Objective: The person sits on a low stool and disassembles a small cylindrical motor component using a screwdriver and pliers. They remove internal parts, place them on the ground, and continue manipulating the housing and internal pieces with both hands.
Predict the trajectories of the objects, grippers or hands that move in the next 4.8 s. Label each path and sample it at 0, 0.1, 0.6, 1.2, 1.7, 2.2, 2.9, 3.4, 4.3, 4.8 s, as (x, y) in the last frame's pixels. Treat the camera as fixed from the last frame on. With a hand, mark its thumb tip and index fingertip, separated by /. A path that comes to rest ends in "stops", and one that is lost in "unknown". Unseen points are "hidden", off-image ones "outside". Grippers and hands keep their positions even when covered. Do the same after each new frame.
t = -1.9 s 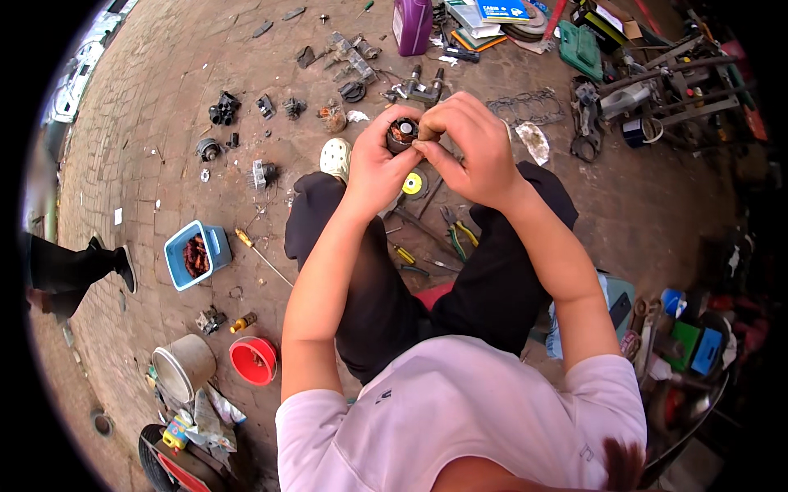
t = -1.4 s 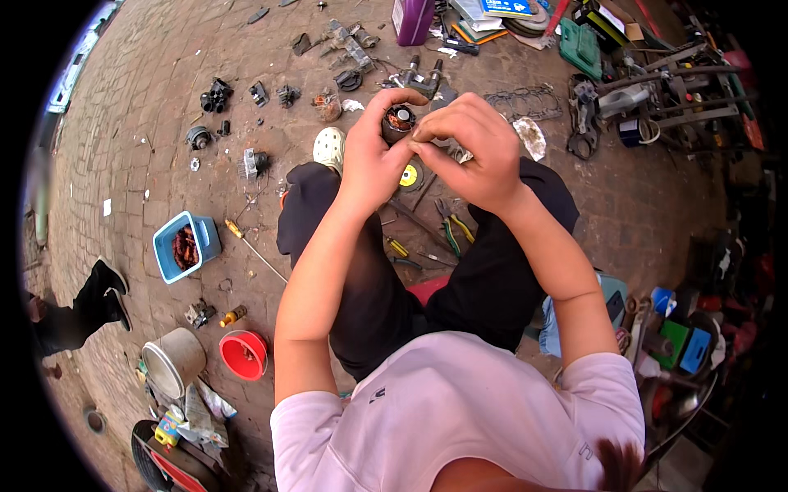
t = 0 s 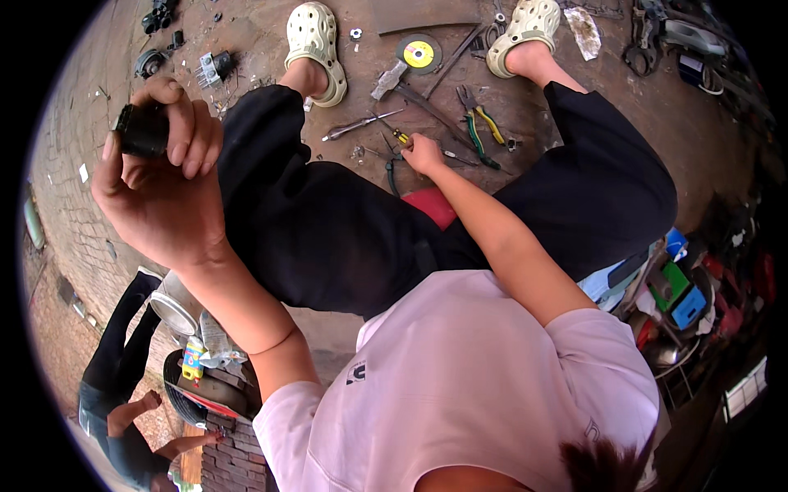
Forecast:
small black cylindrical motor: (143, 130) (144, 132) (137, 153) (153, 124) (222, 42) outside outside outside outside outside
screwdriver with dark green handle: hidden hidden hidden hidden hidden hidden hidden hidden (609, 97) (766, 189)
left hand: (106, 143)/(175, 85) (103, 147)/(177, 89) (97, 172)/(158, 125) (114, 135)/(178, 97) (194, 22)/(258, 17) outside outside outside outside outside
right hand: (403, 151)/(409, 147) (399, 154)/(406, 147) (408, 146)/(415, 144) (467, 120)/(485, 118) (437, 100)/(446, 103) (307, 37)/(347, 45) (531, 56)/(524, 54) (471, 152)/(467, 158) (616, 91)/(613, 88) unknown

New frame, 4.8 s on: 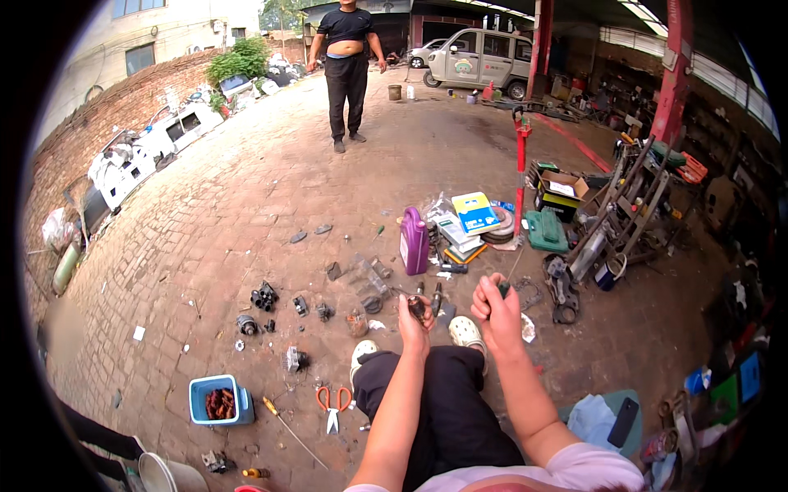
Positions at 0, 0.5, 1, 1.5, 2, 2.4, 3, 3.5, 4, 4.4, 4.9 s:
small black cylindrical motor: (417, 309) (420, 308) (418, 310) (425, 307) (448, 312) (452, 313) (445, 316) (443, 320) (439, 320) (426, 316) (416, 310)
screwdriver with dark green handle: (504, 287) (520, 286) (545, 286) (587, 284) (493, 327) (491, 325) (474, 321) (480, 324) (455, 323) (444, 318) (435, 318)
left hand: (400, 295)/(426, 303) (403, 296)/(428, 303) (400, 300)/(425, 305) (408, 296)/(436, 304) (464, 313)/(455, 308) (465, 318)/(457, 311) (458, 315)/(447, 316) (454, 323)/(448, 322) (449, 321)/(442, 321) (438, 316)/(431, 310) (423, 314)/(413, 311)

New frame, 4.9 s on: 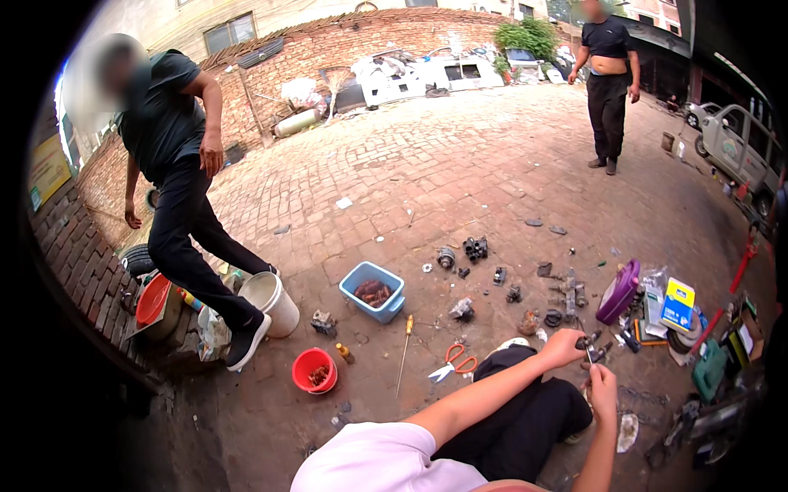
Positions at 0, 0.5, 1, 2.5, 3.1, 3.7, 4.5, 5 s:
small black cylindrical motor: (584, 343) (579, 340) (581, 344) (570, 338) (524, 336) hidden hidden (518, 352)
screwdriver with dark green handle: (591, 360) (589, 364) (605, 382) (579, 359) (537, 383) (524, 376) (515, 373) (518, 366)
left hand: (586, 350)/(581, 342) (580, 349)/(576, 341) (595, 351)/(582, 354) (573, 346)/(575, 333) (521, 341)/(530, 332) (504, 361)/(508, 359) (506, 364)/(508, 356) (509, 356)/(514, 352)
right hand: (592, 367)/(582, 371) (586, 365)/(591, 356) (599, 379)/(607, 367) (576, 364)/(582, 354) (534, 377)/(535, 379) (522, 371)/(523, 373) (514, 371)/(517, 374) (517, 364)/(518, 365)

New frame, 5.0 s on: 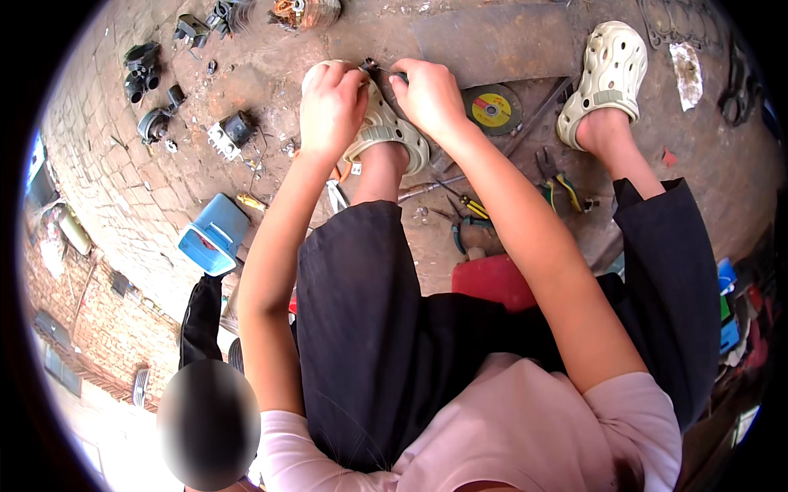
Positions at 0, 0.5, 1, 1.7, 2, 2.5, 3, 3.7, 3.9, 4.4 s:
screwdriver with dark green handle: (399, 76) (386, 60) (387, 68) (389, 79) (390, 84) (383, 78) (397, 81) (404, 84) (400, 78) (398, 75)
left hand: (363, 90)/(363, 78) (395, 122)/(391, 115) (399, 122)/(393, 113) (393, 119)/(388, 113) (390, 105)/(385, 99) (384, 108)/(379, 96) (367, 84)/(365, 71) (367, 75)/(354, 63) (357, 71)/(357, 56) (353, 67)/(355, 55)

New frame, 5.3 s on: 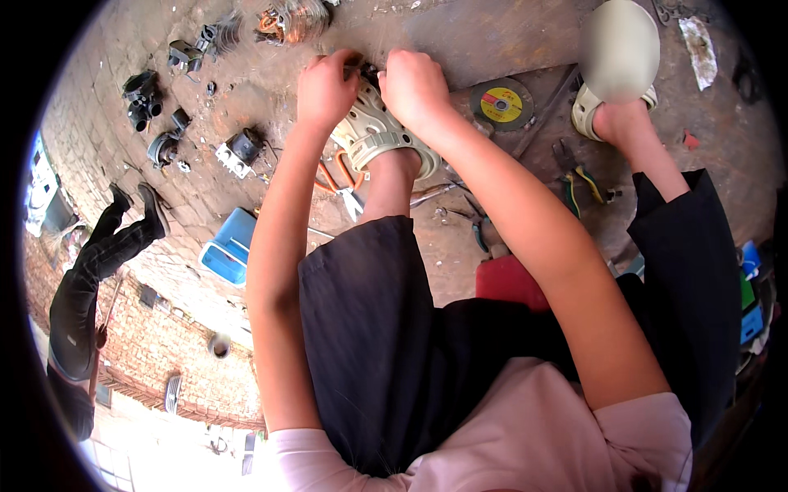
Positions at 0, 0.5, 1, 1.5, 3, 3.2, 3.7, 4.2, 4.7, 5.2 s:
screwdriver with dark green handle: (380, 76) (372, 66) (339, 76) (340, 67) (348, 51) (356, 48) (346, 60) (367, 49) (380, 54) (388, 60)
hammer with long dark handle: (482, 131) (482, 131) (482, 131) (481, 149) (483, 162) (483, 160) (494, 164) (496, 163) (447, 120) (421, 127)
left hand: (354, 72)/(355, 57) (381, 99)/(375, 77) (356, 78)/(349, 65) (359, 72)/(353, 63) (369, 56)/(357, 48) (373, 55)/(362, 47) (366, 60)/(353, 54) (385, 58)/(373, 45) (391, 62)/(381, 49) (394, 67)/(388, 52)
right hand: (381, 75)/(395, 75) (354, 64)/(381, 42) (474, 133)/(483, 120) (482, 142)/(492, 128) (473, 168)/(490, 136) (484, 162)/(490, 147) (470, 166)/(493, 153) (460, 137)/(478, 154) (402, 63)/(423, 117) (372, 100)/(402, 146)

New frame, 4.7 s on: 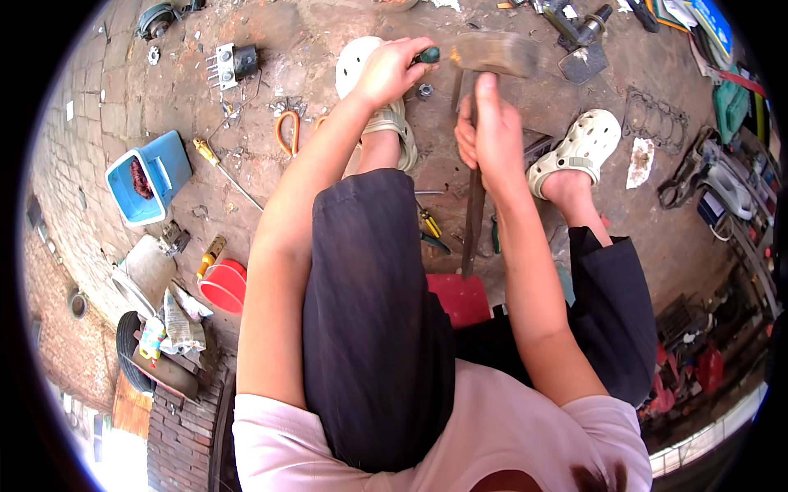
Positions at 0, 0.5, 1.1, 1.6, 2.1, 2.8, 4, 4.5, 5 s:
small black cylindrical motor: (405, 66) (405, 66) (405, 66) (405, 66) (405, 66) (401, 67) (393, 63) (393, 64) (430, 49)
screwdriver with dark green handle: (426, 57) (427, 65) (410, 81) (392, 95) (394, 107) (400, 118) (395, 82) (399, 84) (447, 88)
hammer with long dark handle: (481, 129) (495, 121) (449, 134) (449, 176) (449, 171) (460, 189) stops
left hand: (430, 68)/(430, 54) (427, 73)/(432, 59) (415, 90)/(419, 78) (394, 102)/(408, 85) (387, 116)/(411, 96) (394, 69)/(400, 60) (395, 56)/(395, 48) (395, 56)/(395, 47) (431, 65)/(434, 46)
right hand: (491, 75)/(465, 118) (512, 86)/(480, 126) (448, 101)/(438, 135) (434, 162)/(447, 168) (428, 161)/(443, 159) (403, 118)/(399, 121) (396, 82)/(400, 88) (396, 83)/(401, 88) (440, 78)/(440, 83)

